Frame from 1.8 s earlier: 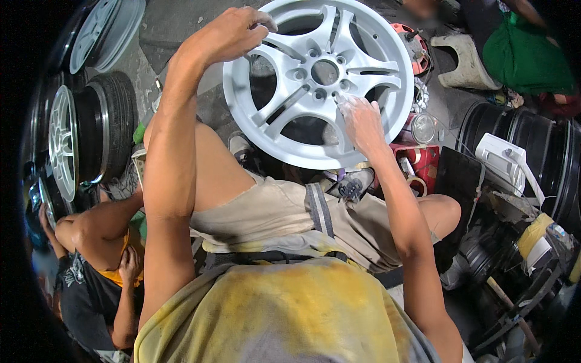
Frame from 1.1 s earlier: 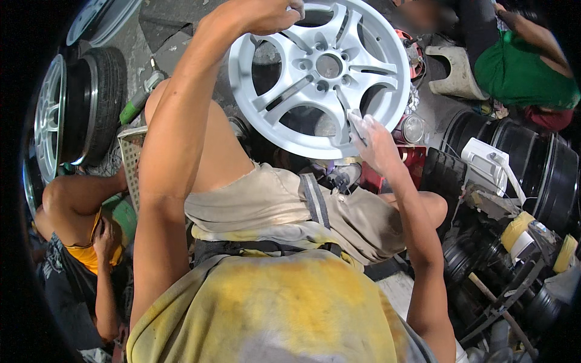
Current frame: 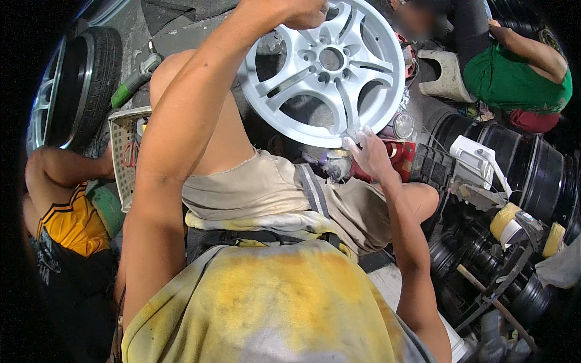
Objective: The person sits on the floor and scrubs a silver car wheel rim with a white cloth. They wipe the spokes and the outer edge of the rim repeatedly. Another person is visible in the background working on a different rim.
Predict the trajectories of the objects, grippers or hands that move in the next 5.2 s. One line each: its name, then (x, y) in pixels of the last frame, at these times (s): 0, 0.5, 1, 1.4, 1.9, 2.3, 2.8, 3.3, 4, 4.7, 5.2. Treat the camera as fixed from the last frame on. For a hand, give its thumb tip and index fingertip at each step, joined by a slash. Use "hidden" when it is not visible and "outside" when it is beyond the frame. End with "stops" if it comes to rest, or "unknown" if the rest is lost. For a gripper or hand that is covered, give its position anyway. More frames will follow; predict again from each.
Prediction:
small white cloth: (354, 137) (352, 137) (350, 127) (353, 117) (350, 93) (356, 129) (356, 123) (354, 134) (367, 139) (354, 132) (369, 124)
left hand: (308, 13)/(305, 14) (311, 24)/(308, 24) (318, 27)/(314, 24) (318, 28)/(317, 26) (322, 31)/(320, 31) (320, 39)/(316, 38) (328, 72)/(327, 67) (334, 107)/(333, 105) (338, 97)/(335, 95) (337, 64)/(344, 57) (339, 63)/(346, 57)
right hand: (354, 139)/(352, 132) (348, 136)/(350, 124) (350, 133)/(352, 118) (351, 124)/(350, 107) (351, 106)/(347, 91) (350, 133)/(353, 130) (349, 123)/(353, 124) (355, 144)/(353, 133) (365, 145)/(361, 133) (354, 131)/(354, 131) (371, 128)/(362, 119)

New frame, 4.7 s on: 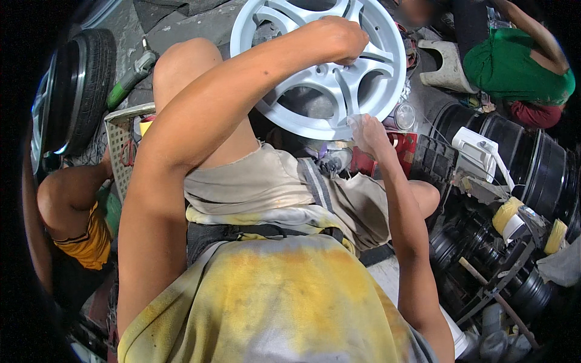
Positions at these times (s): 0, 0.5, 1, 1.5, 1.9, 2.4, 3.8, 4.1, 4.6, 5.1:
small white cloth: (355, 123) (371, 115) (352, 121) (353, 123) (354, 120) (352, 120) (357, 120) (353, 127) (351, 118) (402, 116)
left hand: (336, 54)/(343, 47) (338, 53)/(346, 47) (338, 52)/(345, 44) (336, 52)/(339, 46) (343, 48)/(344, 43) (344, 50)/(348, 43) (339, 54)/(347, 45) (333, 52)/(333, 47) (331, 51)/(333, 48) (336, 84)/(339, 79)
right hand: (355, 122)/(355, 122) (372, 119)/(363, 110) (354, 122)/(359, 126) (354, 122)/(358, 126) (354, 121)/(357, 124) (354, 126)/(357, 131) (354, 126)/(354, 124) (353, 130)/(355, 127) (351, 123)/(353, 121) (401, 120)/(401, 115)

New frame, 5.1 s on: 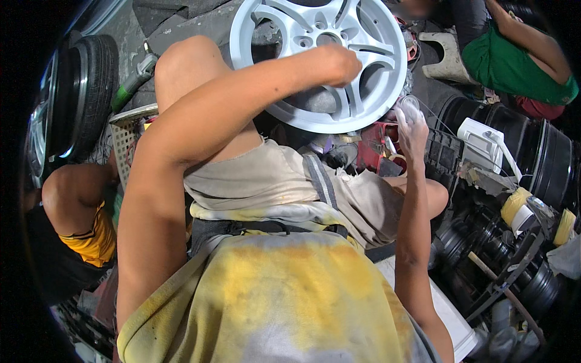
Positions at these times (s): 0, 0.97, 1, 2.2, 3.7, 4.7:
small white cloth: (406, 109) (374, 112) (372, 113) (352, 119) (360, 122) (293, 105)
left hand: (337, 78)/(340, 74) (329, 100)/(325, 96) (329, 91)/(327, 85) (328, 38)/(322, 37) (323, 37)/(318, 35) (312, 32)/(307, 32)
right hand: (404, 113)/(404, 108) (376, 123)/(370, 115) (375, 124)/(369, 117) (358, 128)/(351, 122) (369, 127)/(362, 121) (304, 111)/(303, 106)

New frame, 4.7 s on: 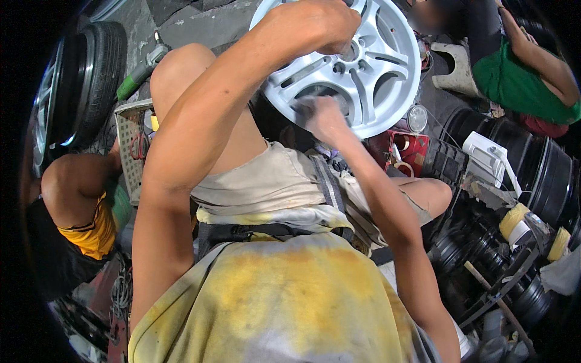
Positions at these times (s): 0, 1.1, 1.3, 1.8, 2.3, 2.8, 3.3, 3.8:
silver car wheel rim: (347, 51) (347, 51) (347, 51) (347, 51) (347, 51) (347, 51) (340, 49) (335, 45)
small white cloth: (303, 108) (362, 116) (356, 89) (314, 74) (344, 75) (365, 87) (385, 122) (417, 88)
left hand: (329, 37)/(324, 37) (344, 73)/(350, 58) (358, 41)/(354, 26) (311, 12)/outside (299, 74)/(301, 60) (311, 87)/(300, 69) (318, 58)/(284, 60) (328, 73)/(314, 88)
right hand: (314, 115)/(312, 110) (352, 116)/(363, 118) (343, 94)/(354, 96) (313, 87)/(319, 77) (337, 89)/(346, 83) (350, 94)/(362, 93) (384, 117)/(379, 115) (415, 87)/(418, 89)

